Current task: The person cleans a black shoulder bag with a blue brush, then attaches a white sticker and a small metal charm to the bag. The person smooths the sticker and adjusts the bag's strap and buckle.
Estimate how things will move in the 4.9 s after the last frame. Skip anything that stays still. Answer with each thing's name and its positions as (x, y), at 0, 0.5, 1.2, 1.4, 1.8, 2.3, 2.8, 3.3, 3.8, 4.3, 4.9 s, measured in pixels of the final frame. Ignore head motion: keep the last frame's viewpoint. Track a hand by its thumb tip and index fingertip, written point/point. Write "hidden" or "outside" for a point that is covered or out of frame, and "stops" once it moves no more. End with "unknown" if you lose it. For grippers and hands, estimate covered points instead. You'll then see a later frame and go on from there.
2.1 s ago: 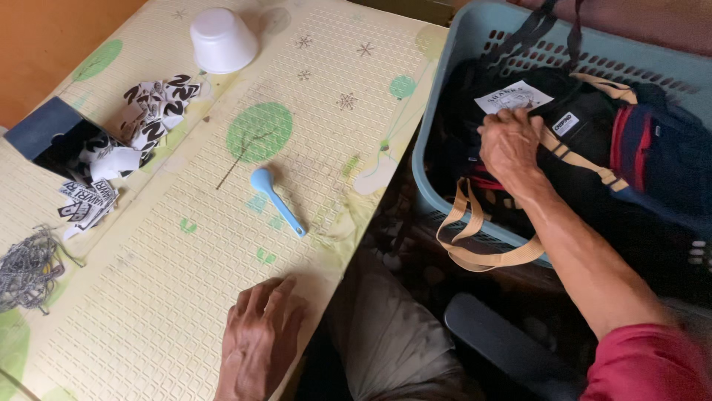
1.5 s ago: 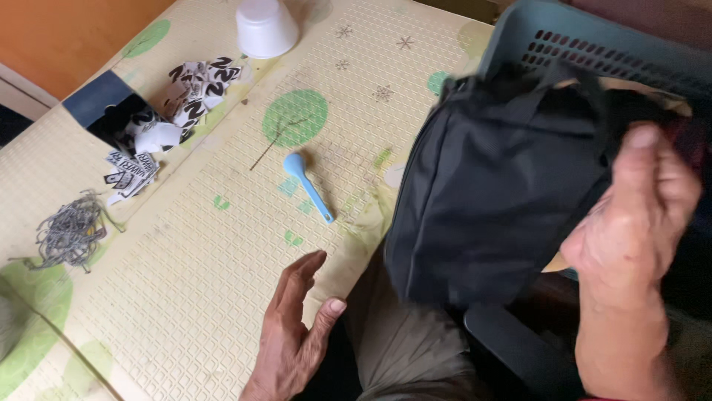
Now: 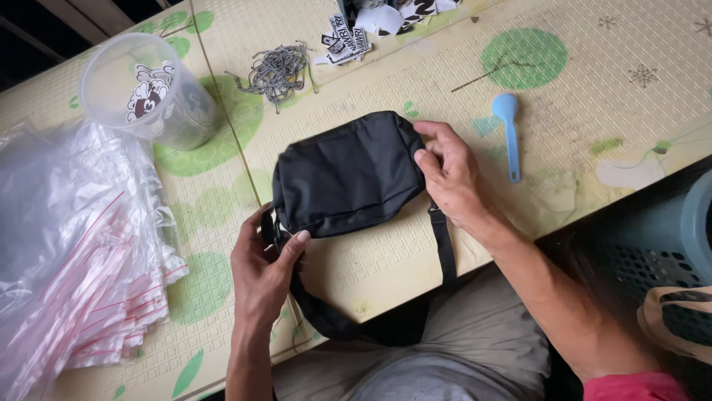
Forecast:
black shoulder bag with white patch: (347, 175) (336, 185) (341, 191) (333, 185) (332, 186) (327, 185) (332, 186) (332, 190) (330, 187) (325, 191) (330, 187)
small blue brush: (510, 134) (492, 126) (225, 188) (245, 204) (247, 182) (306, 169) (324, 158) (235, 159) (316, 121) (200, 175) (335, 203)
left hand: (305, 236)/(272, 208) (290, 245)/(257, 230) (317, 248)/(288, 222) (310, 245)/(283, 217) (316, 241)/(281, 215) (313, 240)/(276, 214) (313, 241)/(279, 214) (315, 240)/(279, 216) (315, 243)/(272, 218) (316, 246)/(268, 226) (316, 245)/(276, 216)
right hand: (422, 153)/(417, 128) (487, 136)/(507, 114) (310, 182)/(293, 183) (347, 198)/(330, 203) (342, 177)/(329, 182) (375, 172)/(365, 174) (403, 163)/(382, 162) (298, 161)/(293, 160) (395, 125)/(386, 114) (298, 159)/(284, 148) (415, 195)/(393, 186)

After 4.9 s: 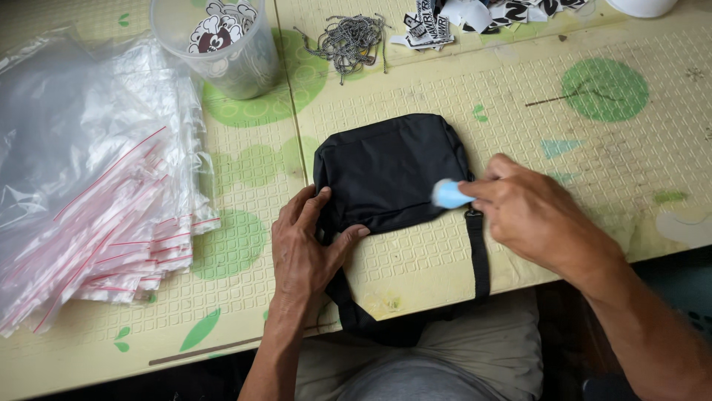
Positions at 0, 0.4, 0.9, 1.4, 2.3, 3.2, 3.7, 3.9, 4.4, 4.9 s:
small blue brush: (476, 196) (419, 223) (486, 156) (493, 135) (452, 165) (452, 163) (402, 148) (353, 161) (370, 122) (419, 118)
left hand: (364, 230)/(328, 191) (370, 231)/(329, 187) (371, 232)/(331, 189) (370, 230)/(331, 190) (338, 157)/(319, 144) (350, 176)/(352, 155) (403, 195)/(369, 165) (402, 201)/(373, 171) (401, 198)/(370, 164) (402, 197)/(369, 163)
right hand: (483, 203)/(459, 189) (417, 228)/(397, 214) (486, 165)/(473, 148) (502, 136)/(490, 130) (453, 172)/(444, 160) (451, 171)/(441, 160) (405, 157)/(386, 145) (352, 165)/(332, 162) (371, 125)/(356, 118) (412, 128)/(407, 127)

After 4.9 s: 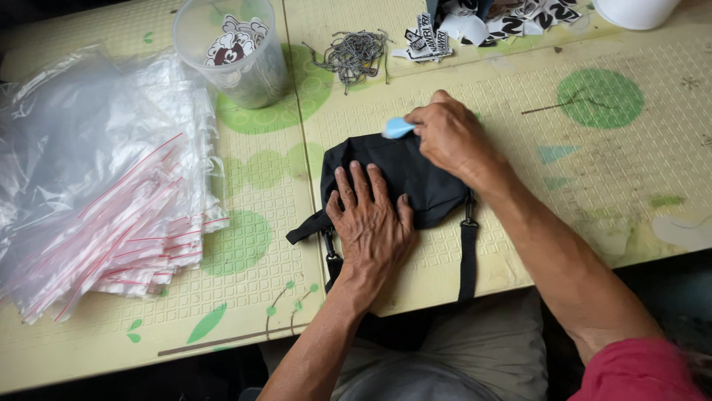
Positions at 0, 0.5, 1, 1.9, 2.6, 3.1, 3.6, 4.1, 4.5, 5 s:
small blue brush: (421, 125) (442, 207) (508, 200) (491, 210) (415, 220) (475, 206) (468, 239) (476, 129) (526, 183) (510, 159)
left hand: (403, 197)/(372, 166) (371, 177)/(369, 179) (370, 201)/(363, 174) (441, 186)/(425, 187) (444, 172)/(440, 172) (440, 178)/(433, 175) (466, 216)/(437, 186) (465, 205)/(437, 188) (466, 208)/(440, 177) (444, 127)/(429, 153)
right hand: (414, 134)/(409, 133) (447, 213)/(433, 200) (515, 202)/(499, 189) (493, 217)/(487, 197) (415, 234)/(399, 217) (487, 224)/(470, 199) (469, 252)/(461, 221) (467, 132)/(462, 120) (530, 189)/(516, 183) (505, 160)/(497, 145)

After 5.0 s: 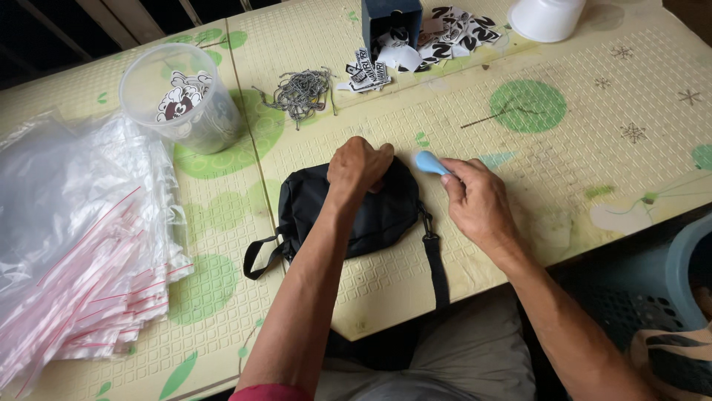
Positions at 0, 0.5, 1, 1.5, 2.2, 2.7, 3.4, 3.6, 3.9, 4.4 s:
black shoulder bag with white patch: (349, 208) (349, 208) (349, 207) (348, 207) (348, 207) (347, 204) (348, 210) (373, 204) (387, 176) (332, 208)
small blue brush: (449, 174) (403, 155) (430, 182) (428, 310) (420, 230) (344, 262) (480, 195) (484, 197) (456, 221) (461, 217)
left hand: (389, 151)/(380, 176) (374, 166)/(374, 165) (373, 166)/(377, 165) (394, 170)/(380, 170) (388, 204)/(390, 202) (391, 191)/(397, 189) (421, 209)/(421, 201) (434, 211)/(432, 191) (354, 197)/(331, 189) (405, 190)/(411, 185)
right hand: (445, 176)/(436, 163) (397, 159)/(387, 145) (434, 185)/(418, 182) (432, 309)/(398, 313) (421, 240)/(408, 216) (348, 275)/(335, 260) (474, 198)/(471, 187) (477, 196)/(475, 207) (450, 203)/(453, 224) (455, 205)/(447, 212)

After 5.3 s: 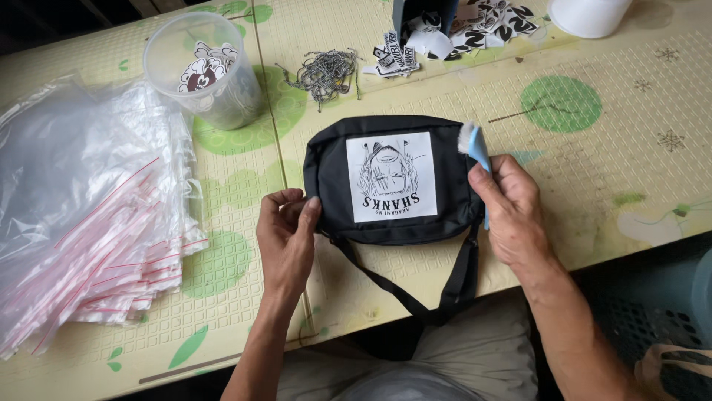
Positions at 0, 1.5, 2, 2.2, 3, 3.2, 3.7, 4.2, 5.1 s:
black shoulder bag with white patch: (392, 179) (380, 187) (381, 184) (380, 183) (374, 189) stops
small blue brush: (482, 173) (361, 169) (393, 148) (338, 167) (375, 155) (379, 233) (403, 142) (427, 195) (413, 201)
left hand: (315, 200)/(300, 195) (307, 167)/(310, 163) (310, 159)/(310, 158) (307, 162)/(308, 160) (299, 160)/(313, 153) (302, 168)/(319, 161) (347, 192)/(325, 153) stops
right hand: (476, 166)/(478, 178) (352, 175)/(349, 162) (392, 157)/(379, 143) (336, 175)/(324, 169) (367, 159)/(354, 147) (380, 237)/(366, 240) (399, 147)/(391, 141) (430, 195)/(418, 201) (413, 203)/(400, 202)

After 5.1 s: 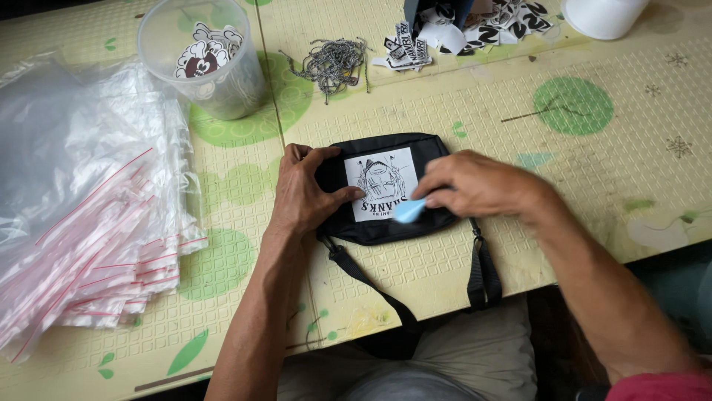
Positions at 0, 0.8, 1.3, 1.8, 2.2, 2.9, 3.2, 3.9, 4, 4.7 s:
small blue brush: (428, 202) (530, 206) (438, 245) (332, 298) (363, 237) (434, 252) (466, 213) (506, 219) (495, 212) (503, 208)
left hand: (362, 194)/(340, 151) (369, 199)/(356, 179) (358, 207)/(351, 211) (361, 195)/(358, 200) (363, 196)/(360, 202) (354, 196)/(340, 208) (354, 197)/(339, 209) (466, 235)/(443, 191) (466, 232)/(467, 186) (454, 216)/(459, 186)
right hand: (429, 204)/(414, 202) (532, 216)/(524, 188) (424, 263)/(436, 243) (320, 299)/(309, 289) (368, 245)/(352, 226) (433, 259)/(424, 246) (470, 221)/(466, 204) (508, 231)/(502, 212) (498, 219)/(489, 210) (515, 214)/(493, 213)

